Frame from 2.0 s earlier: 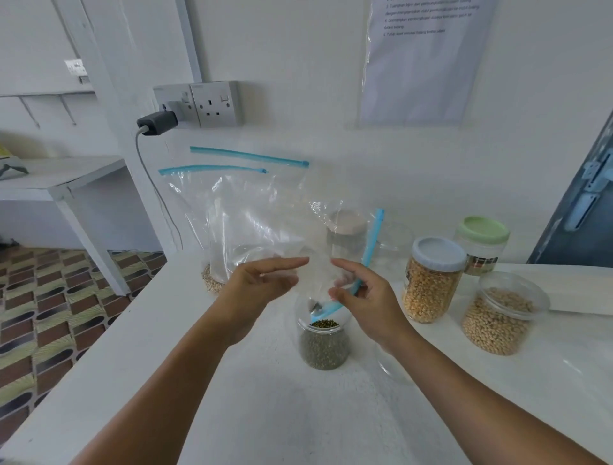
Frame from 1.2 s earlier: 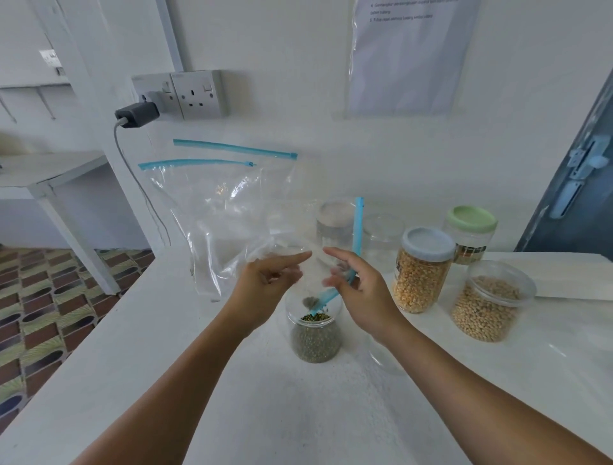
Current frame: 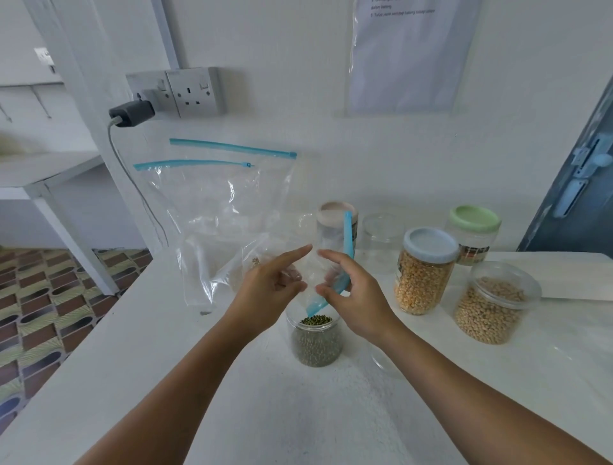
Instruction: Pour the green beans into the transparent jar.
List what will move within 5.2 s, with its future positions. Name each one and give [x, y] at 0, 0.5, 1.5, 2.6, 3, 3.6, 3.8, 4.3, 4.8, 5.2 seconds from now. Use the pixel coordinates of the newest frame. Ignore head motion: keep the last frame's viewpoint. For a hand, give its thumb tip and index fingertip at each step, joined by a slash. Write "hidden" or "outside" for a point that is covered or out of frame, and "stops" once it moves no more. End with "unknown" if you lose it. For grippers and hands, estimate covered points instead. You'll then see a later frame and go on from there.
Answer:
clear zip bag with blue seal: [268, 259] [246, 270] [249, 252] [250, 251] [245, 260] [245, 254] [248, 254] [243, 247] [249, 245] [251, 227]
left hand: [303, 283]/[308, 244] [238, 302]/[242, 277] [158, 216]/[99, 188] [155, 211]/[142, 201] [147, 234]/[127, 230] [158, 234]/[132, 212] [151, 214]/[120, 203] [141, 192]/[120, 187] [164, 200]/[130, 178] [166, 196]/[123, 183]
right hand: [319, 285]/[321, 251] [325, 286]/[322, 256] [318, 293]/[313, 270] [318, 291]/[316, 266] [319, 290]/[317, 266] [319, 289]/[315, 266] [318, 294]/[315, 270] [316, 294]/[313, 269] [317, 292]/[316, 268] [318, 290]/[320, 264]

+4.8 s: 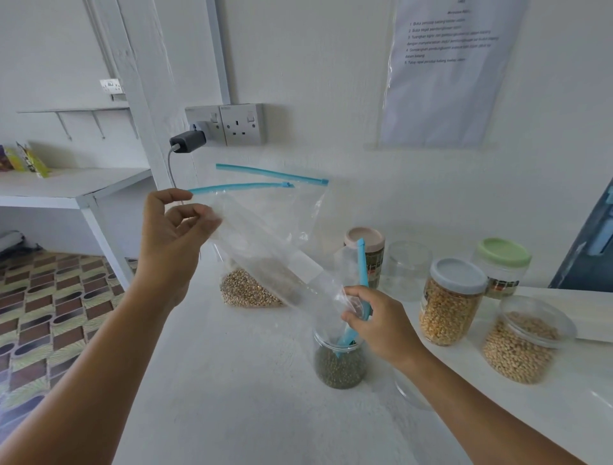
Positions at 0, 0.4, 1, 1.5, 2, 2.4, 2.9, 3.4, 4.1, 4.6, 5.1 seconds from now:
clear zip bag with blue seal: [284, 264] [288, 248] [295, 233] [299, 244] [298, 232] [297, 232] [295, 233] [296, 241] stops
left hand: [217, 220]/[191, 199] [219, 216]/[184, 203] [333, 296]/[323, 277] [307, 279]/[298, 272] [309, 276]/[294, 257] [321, 278]/[303, 257] [319, 275]/[302, 257] [331, 289]/[309, 262] [328, 288]/[307, 272] [323, 278]/[299, 259] [257, 239]/[239, 233]
right hand: [344, 314]/[343, 290] [346, 312]/[348, 287] [345, 308]/[348, 287] [345, 307]/[349, 285] [340, 313]/[347, 280] [344, 307]/[349, 276] [342, 310]/[350, 272] [342, 307]/[355, 266] [344, 310]/[353, 272] [347, 312]/[351, 277] [349, 317]/[346, 276]

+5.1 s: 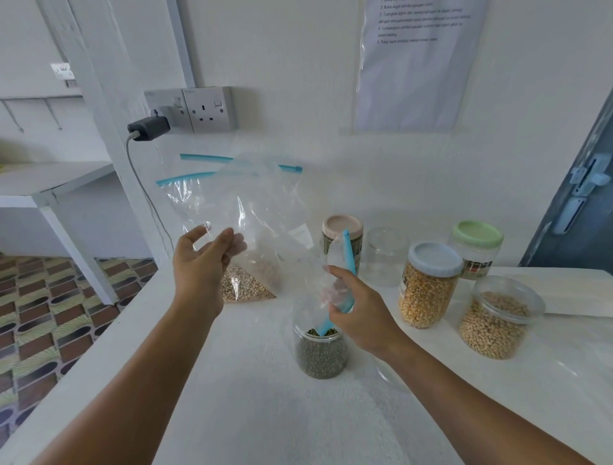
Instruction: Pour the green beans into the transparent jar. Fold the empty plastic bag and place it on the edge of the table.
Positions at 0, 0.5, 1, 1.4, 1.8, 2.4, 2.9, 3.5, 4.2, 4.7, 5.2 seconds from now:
clear zip bag with blue seal: [270, 235] [263, 231] [278, 244] [325, 301] [318, 281] [328, 276] [402, 284] [538, 338] outside [577, 420] [569, 410]
long white box: [568, 292] [568, 292] [568, 292] [568, 292] [568, 292] [568, 292] [568, 292] [568, 292] [568, 292] [576, 294] [568, 266]
left hand: [229, 232]/[210, 226] [198, 245]/[147, 221] [298, 240]/[299, 235] [302, 184]/[310, 203] [304, 204]/[315, 195] [276, 175]/[282, 164] [380, 178]/[391, 172] [587, 242]/[583, 231] [601, 325]/[607, 313] [572, 293]/[572, 267] [570, 272]/[574, 255]
right hand: [329, 307]/[325, 266] [339, 272]/[325, 253] [363, 247]/[339, 239] [376, 211]/[351, 210] [391, 191]/[368, 173] [370, 218]/[360, 199] [511, 214]/[506, 197] outside outside outside outside

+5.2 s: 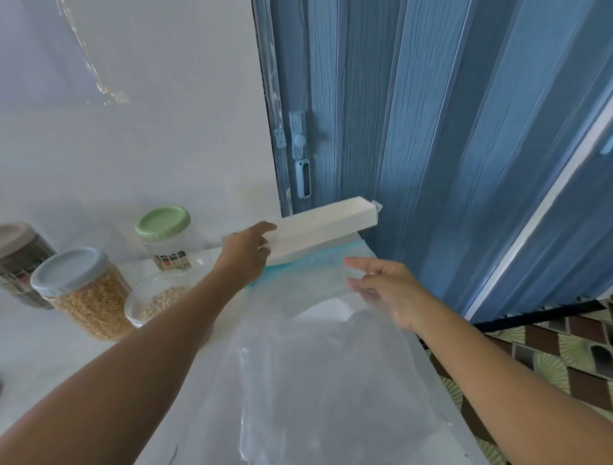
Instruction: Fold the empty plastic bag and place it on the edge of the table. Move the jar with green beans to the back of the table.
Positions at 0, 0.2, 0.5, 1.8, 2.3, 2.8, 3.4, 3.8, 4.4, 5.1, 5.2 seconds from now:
clear zip bag with blue seal: [330, 360] [329, 357] [326, 360] [309, 361] [311, 359] [308, 342] stops
transparent jar of green beans: outside outside outside outside outside outside outside outside outside [6, 387] [7, 384]
clear round lid: [50, 400] [50, 400] [50, 400] [50, 400] [50, 400] [50, 400] [39, 401] outside outside outside outside
long white box: [305, 231] [308, 228] [309, 254] [303, 258] stops
left hand: [263, 246]/[273, 226] [260, 244]/[272, 224] [264, 272]/[278, 253] [312, 428]/[293, 333] [313, 426]/[293, 332] [202, 374]/[197, 349] outside outside outside outside outside
right hand: [352, 285]/[345, 262] [347, 281]/[337, 261] [343, 281]/[338, 266] [308, 385]/[321, 322] [310, 379]/[319, 322] [253, 388]/[267, 312] outside/[56, 349] outside outside outside outside

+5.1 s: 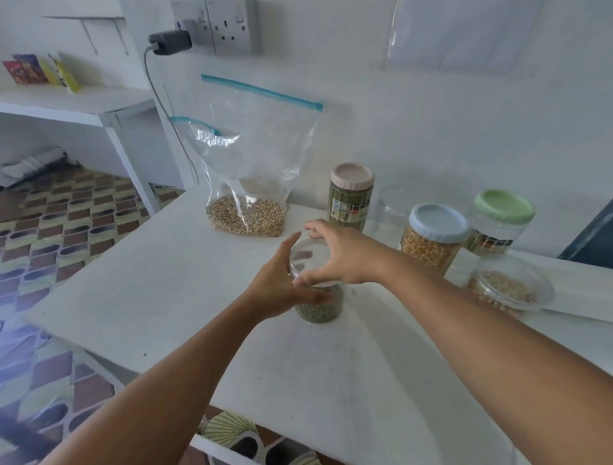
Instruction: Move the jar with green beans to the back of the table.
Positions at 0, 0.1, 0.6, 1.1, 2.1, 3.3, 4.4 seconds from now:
transparent jar of green beans: [317, 289] [318, 287] [321, 288] [324, 282] [326, 279] [329, 276] [338, 248]
clear round lid: [314, 261] [316, 259] [319, 260] [320, 256] [322, 253] [327, 251] [342, 225]
corn jar with pale blue lid: [431, 242] [431, 242] [431, 242] [431, 242] [431, 242] [431, 242] [416, 251]
left hand: [331, 301]/[299, 233] [334, 300]/[301, 233] [339, 303]/[311, 236] [335, 301]/[314, 229] [337, 298]/[316, 229] [334, 295]/[319, 232] [339, 263]/[336, 207]
right hand: [294, 284]/[303, 225] [296, 282]/[307, 226] [300, 273]/[329, 236] [301, 272]/[339, 233] [304, 271]/[333, 226] [308, 270]/[348, 225] [396, 239]/[427, 201]

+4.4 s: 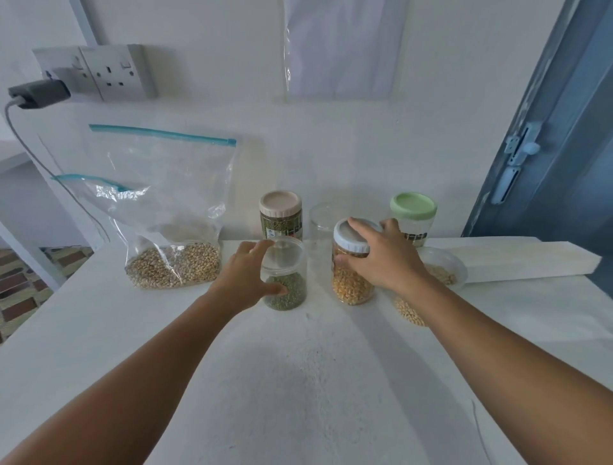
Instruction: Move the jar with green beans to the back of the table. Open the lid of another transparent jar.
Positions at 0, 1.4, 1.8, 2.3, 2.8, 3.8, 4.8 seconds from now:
corn jar with pale blue lid: [354, 263] [328, 269] [328, 269] [330, 255] [344, 237] stops
empty transparent jar: [329, 228] [348, 241] [372, 268] [380, 295] [362, 300] [347, 303] [308, 336]
clear round screw lid: [329, 215] [344, 223] [373, 247] [380, 274] [360, 280] [345, 281] [306, 313]
left hand: [287, 292]/[271, 237] [335, 275]/[333, 232] [337, 275]/[333, 233] [342, 257]/[333, 221] [363, 224]/[348, 208] [317, 281]/[317, 243] [330, 356]/[304, 285]
right hand: [334, 257]/[352, 215] [342, 242]/[339, 226] [366, 264]/[364, 244] [371, 292]/[367, 266] [357, 298]/[351, 267] [341, 299]/[332, 267] [299, 338]/[297, 279]

